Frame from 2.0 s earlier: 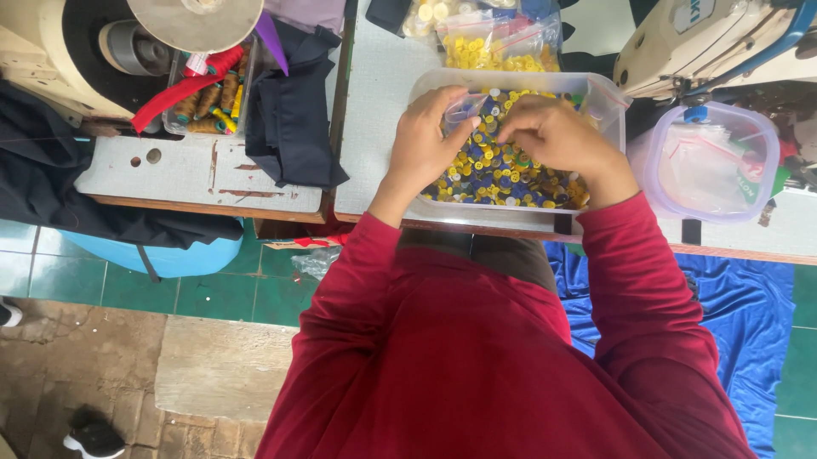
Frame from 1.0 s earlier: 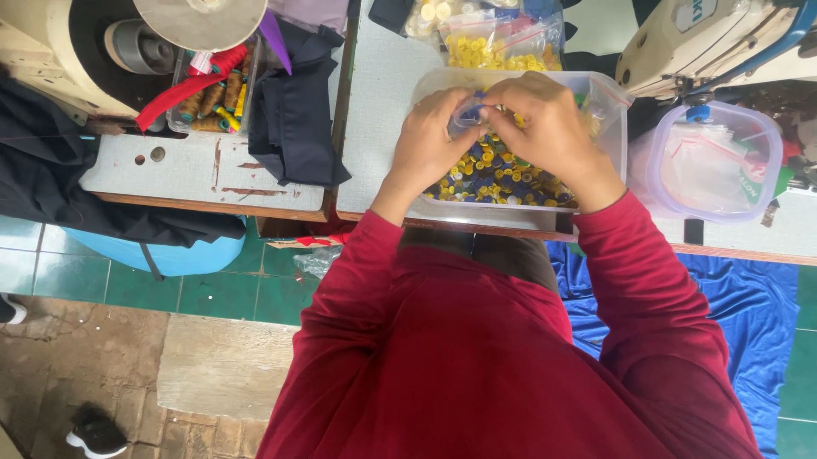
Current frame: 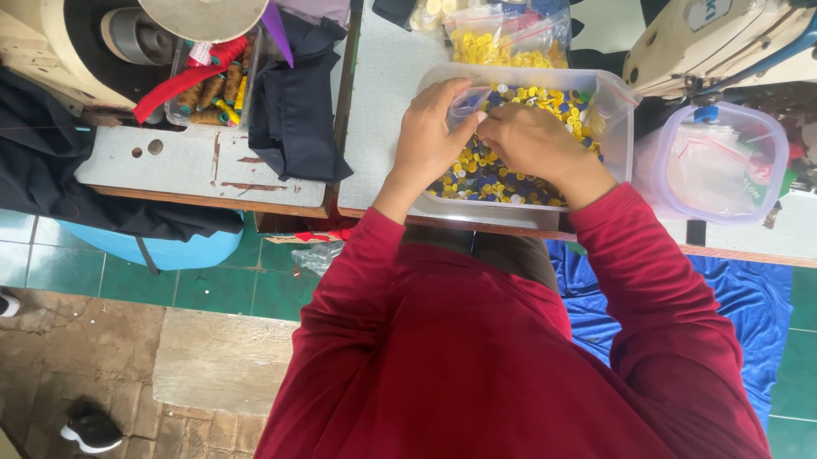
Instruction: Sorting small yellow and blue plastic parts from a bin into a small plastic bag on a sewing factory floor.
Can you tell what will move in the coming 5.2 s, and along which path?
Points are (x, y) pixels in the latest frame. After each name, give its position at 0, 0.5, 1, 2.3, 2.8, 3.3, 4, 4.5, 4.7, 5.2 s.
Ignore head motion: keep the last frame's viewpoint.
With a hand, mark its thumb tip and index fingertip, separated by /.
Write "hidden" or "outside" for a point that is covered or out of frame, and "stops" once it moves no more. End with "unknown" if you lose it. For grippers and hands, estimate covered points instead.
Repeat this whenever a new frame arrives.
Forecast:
small zip bag of blue buttons: (467, 105) (472, 109) (464, 91) (486, 117) (488, 120) (493, 106) (489, 113) (487, 98) (489, 93) (491, 87)
left hand: (479, 114)/(469, 84) (485, 120)/(474, 88) (482, 99)/(462, 60) (479, 91)/(478, 92) (487, 101)/(483, 100) (481, 97)/(477, 98) (484, 100)/(483, 100) (474, 86)/(464, 93) (485, 80)/(472, 77) (505, 102)/(480, 68)
right hand: (488, 137)/(497, 144) (507, 79)/(507, 82) (469, 136)/(491, 98) (499, 96)/(501, 93) (500, 99)/(498, 99) (501, 89)/(504, 89) (494, 98)/(502, 98) (478, 128)/(488, 91) (483, 120)/(486, 109) (491, 106)/(501, 108)

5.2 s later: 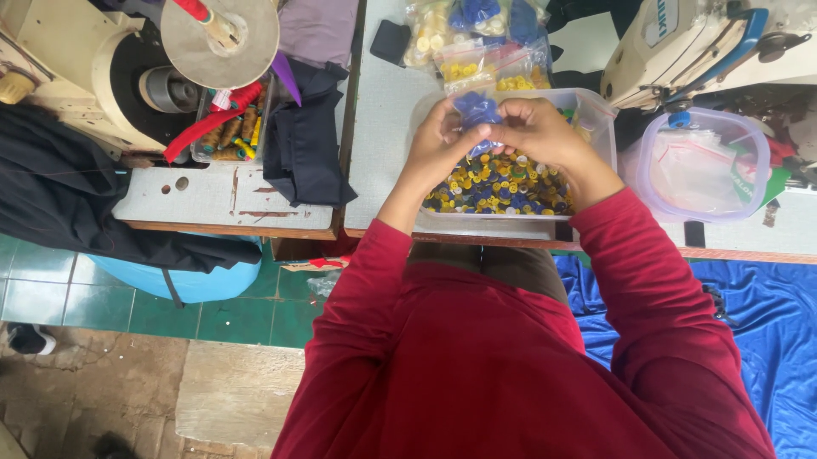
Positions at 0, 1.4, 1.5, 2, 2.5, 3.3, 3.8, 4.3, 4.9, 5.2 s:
small zip bag of blue buttons: (476, 113) (505, 47) stops
small clear zip bag: hidden hidden hidden hidden (750, 136) (472, 114) (489, 119) (485, 130) stops
left hand: (490, 126)/(468, 98) (460, 106)/(450, 83) (462, 108)/(453, 86) (470, 115)/(468, 99) (478, 122)/(474, 104) (477, 121)/(465, 121) (506, 156)/(483, 89) (513, 151)/(501, 101) (496, 143)/(485, 105) (501, 145)/(487, 103)
right hand: (480, 130)/(490, 132) (501, 125)/(500, 96) (523, 137)/(528, 110) (665, 181)/(682, 151) (792, 137)/(783, 139) (501, 96)/(508, 73) (510, 117)/(517, 103) (509, 117)/(490, 124) (506, 119)/(488, 113) (514, 139)/(509, 135)

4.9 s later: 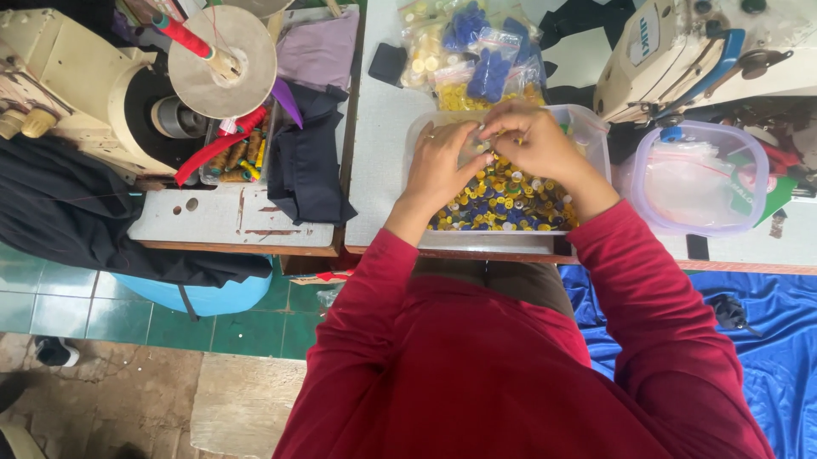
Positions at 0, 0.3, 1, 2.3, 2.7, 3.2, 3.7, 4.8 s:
small clear zip bag: (474, 145) (476, 144) (475, 153) (477, 155) (479, 158) (476, 150) (478, 153) (454, 128)
left hand: (489, 160)/(477, 123) (494, 162)/(478, 121) (487, 176)/(479, 133) (489, 175)/(480, 135) (491, 178)/(484, 140) (489, 170)/(478, 129) (490, 172)/(480, 131) (479, 133)/(450, 100)
right hand: (496, 137)/(479, 132) (506, 155)/(501, 152) (507, 140)/(500, 129) (510, 147)/(503, 145) (487, 148)/(483, 143) (503, 166)/(501, 161) (502, 141)/(496, 140) (481, 175)/(477, 173)

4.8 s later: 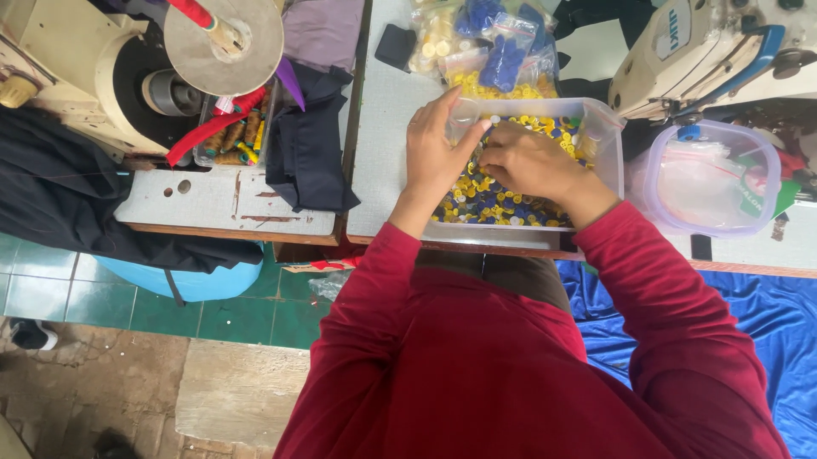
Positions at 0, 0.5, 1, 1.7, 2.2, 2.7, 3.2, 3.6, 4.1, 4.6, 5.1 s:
small clear zip bag: (465, 117) (469, 123) (476, 131) (477, 132) (476, 127) (475, 125) (474, 126) (474, 126) (489, 145) (481, 135) (481, 135)
left hand: (490, 123)/(462, 87) (497, 129)/(470, 93) (496, 140)/(478, 103) (497, 144)/(482, 107) (498, 137)/(480, 100) (498, 134)/(477, 98) (498, 136)/(477, 98) (496, 136)/(476, 99) (505, 163)/(497, 123) (500, 148)/(489, 108) (498, 148)/(489, 109)
right hand: (487, 167)/(484, 164) (519, 160)/(509, 159) (508, 177)/(496, 169) (510, 145)/(503, 144) (507, 146)/(503, 140) (493, 181)/(486, 180) (487, 184)/(490, 182) (492, 175)/(493, 175) (508, 136)/(504, 130) (526, 136)/(518, 135) (517, 157)/(509, 158)

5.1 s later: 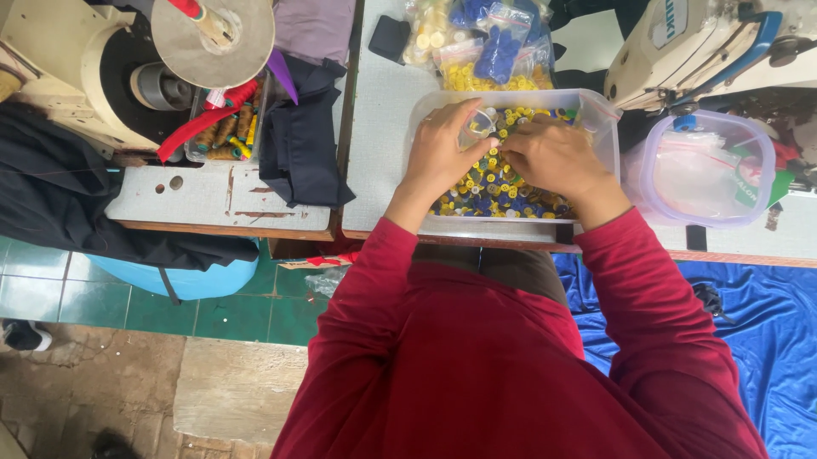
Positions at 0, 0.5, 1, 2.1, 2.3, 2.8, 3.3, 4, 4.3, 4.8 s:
small clear zip bag: (475, 129) (480, 137) (463, 115) (462, 115) (464, 115) (470, 123) (472, 127) (446, 103) (451, 106) (456, 131)
left hand: (492, 141)/(482, 103) (496, 154)/(490, 115) (485, 124)/(466, 87) (486, 123)/(463, 83) (488, 123)/(463, 85) (491, 133)/(471, 94) (490, 142)/(477, 100) (469, 108)/(441, 75) (473, 112)/(447, 78) (472, 142)/(462, 109)
right hand: (512, 150)/(504, 152) (512, 131)/(506, 128) (501, 138)/(492, 135) (552, 104)/(540, 103) (557, 130)/(543, 130) (541, 140)/(530, 137) (540, 132)/(536, 125) (489, 130)/(464, 134) (489, 139)/(482, 146) (484, 121)/(475, 123)

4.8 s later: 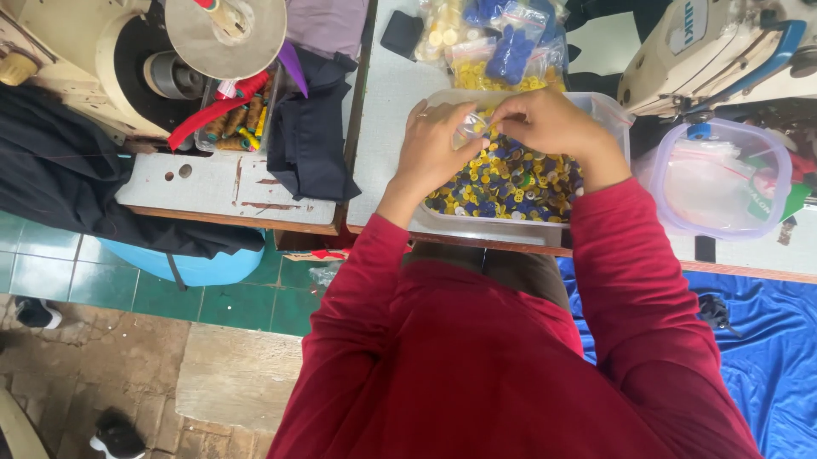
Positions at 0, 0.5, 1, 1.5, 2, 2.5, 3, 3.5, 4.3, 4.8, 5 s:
small clear zip bag: (470, 130) (464, 132) (459, 117) (460, 120) (465, 126) (463, 122) (464, 122) (465, 120) (466, 128) (454, 115) (454, 115)
left hand: (485, 142)/(477, 108) (481, 137)/(470, 110) (477, 124)/(458, 94) (481, 126)/(459, 96) (482, 139)/(469, 105) (482, 132)/(465, 98) (481, 132)/(465, 99) (482, 131)/(465, 99) (483, 140)/(468, 107) (470, 122)/(455, 94) (470, 119)/(454, 94)
right hand: (499, 121)/(490, 123) (478, 123)/(460, 118) (491, 138)/(468, 144) (500, 137)/(489, 135) (480, 121)/(472, 113) (486, 150)/(484, 152) (491, 130)/(480, 135) (496, 149)/(493, 143) (486, 117)/(474, 118) (495, 140)/(492, 148) (499, 161)/(498, 169)

